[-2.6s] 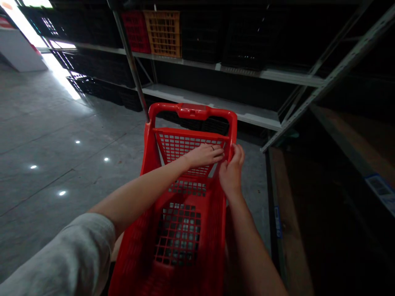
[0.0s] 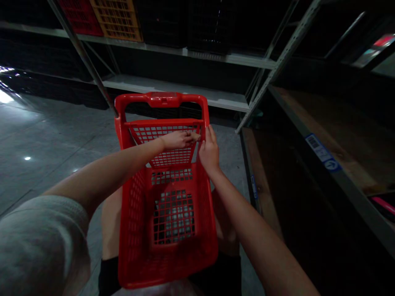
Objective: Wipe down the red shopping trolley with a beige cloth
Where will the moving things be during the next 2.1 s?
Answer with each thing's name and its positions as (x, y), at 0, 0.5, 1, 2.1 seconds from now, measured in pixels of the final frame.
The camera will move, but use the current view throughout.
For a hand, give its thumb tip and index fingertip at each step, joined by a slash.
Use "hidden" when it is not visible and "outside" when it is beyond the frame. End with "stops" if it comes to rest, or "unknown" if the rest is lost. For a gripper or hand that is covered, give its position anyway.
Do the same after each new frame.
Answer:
beige cloth: (194, 136) (194, 132) (188, 153) (169, 160)
left hand: (187, 145)/(190, 146) (189, 142)/(194, 140) (183, 156)/(188, 155) (167, 168)/(171, 163)

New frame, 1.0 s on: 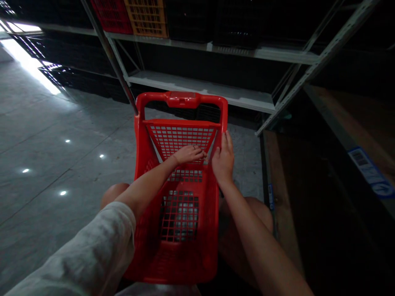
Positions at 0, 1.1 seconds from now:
red shopping trolley: (180, 179) (191, 178)
beige cloth: (202, 154) (183, 158)
left hand: (197, 156)/(202, 155) (180, 166)/(185, 161)

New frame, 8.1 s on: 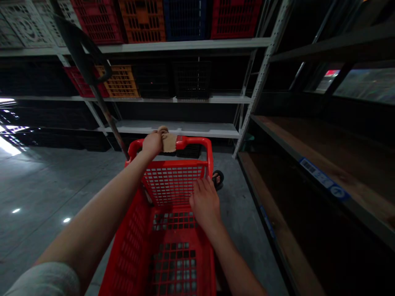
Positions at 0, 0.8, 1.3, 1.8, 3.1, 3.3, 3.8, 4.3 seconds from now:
red shopping trolley: (172, 220) (174, 222) (171, 226) (176, 226) (174, 225) (174, 226) (175, 232) (176, 231)
beige cloth: (167, 140) (223, 158) (225, 170) (203, 142) (165, 140) (146, 146) (135, 197) (141, 198)
left hand: (164, 141)/(165, 136) (214, 155)/(222, 154) (214, 168)/(224, 168) (199, 139)/(202, 138) (160, 142)/(163, 139) (142, 151)/(145, 150) (121, 202)/(138, 185) (135, 202)/(144, 189)
right hand: (193, 193)/(193, 183) (196, 194)/(196, 193) (198, 194)/(198, 194) (198, 194)/(198, 195) (198, 192)/(199, 195) (197, 192)/(199, 195) (198, 194)/(199, 195) (199, 194)/(202, 196)

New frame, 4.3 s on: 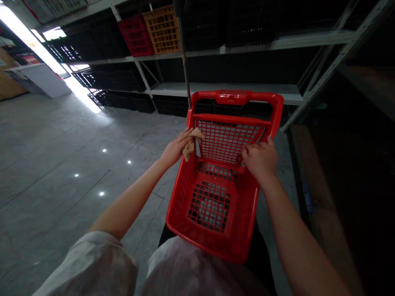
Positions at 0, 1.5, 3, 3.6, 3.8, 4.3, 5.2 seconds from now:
red shopping trolley: (217, 173) hidden (236, 151) (220, 159) (218, 155) (212, 147) (205, 147)
beige cloth: (192, 143) (209, 204) (203, 156) (176, 154) (214, 178) (212, 176) (247, 185)
left hand: (188, 145)/(195, 137) (199, 212)/(207, 205) (218, 169)/(209, 153) (197, 170)/(193, 156) (220, 192)/(223, 176) (214, 157)/(210, 157) (192, 149)/(180, 150)

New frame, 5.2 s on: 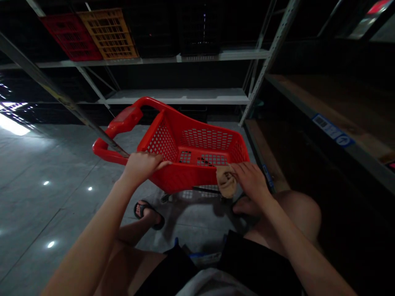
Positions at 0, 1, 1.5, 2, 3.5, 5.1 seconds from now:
beige cloth: (226, 181) (210, 174) (233, 154) (211, 174) (203, 179) (165, 169)
left hand: (169, 160)/(156, 163) (191, 160)/(181, 166) (190, 160)/(180, 167) (191, 162)/(180, 169) (189, 160)/(177, 166) (138, 154)/(138, 165)
right hand: (230, 172)/(227, 166) (206, 172)/(204, 168) (242, 155)/(245, 149) (216, 173)/(214, 167) (201, 181)/(207, 176) (158, 166)/(160, 167)

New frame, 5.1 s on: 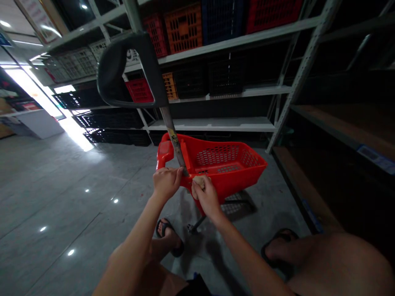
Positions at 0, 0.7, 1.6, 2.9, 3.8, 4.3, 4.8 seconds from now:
red shopping trolley: (210, 171) (215, 168) (212, 170) (216, 162) (216, 160) (215, 159) (211, 162)
beige cloth: (199, 183) (189, 160) (199, 141) (217, 206) (226, 181) (219, 182) (237, 163)
left hand: (180, 168)/(176, 177) (192, 179)/(189, 180) (201, 179)/(200, 179) (205, 176)/(198, 176) (208, 177)/(200, 180) (206, 178)/(200, 182) (212, 177)/(206, 179)
right hand: (194, 180)/(195, 181) (184, 162)/(191, 144) (185, 128)/(188, 125) (214, 208)/(216, 202) (220, 182)/(220, 176) (210, 177)/(207, 173) (233, 160)/(231, 157)

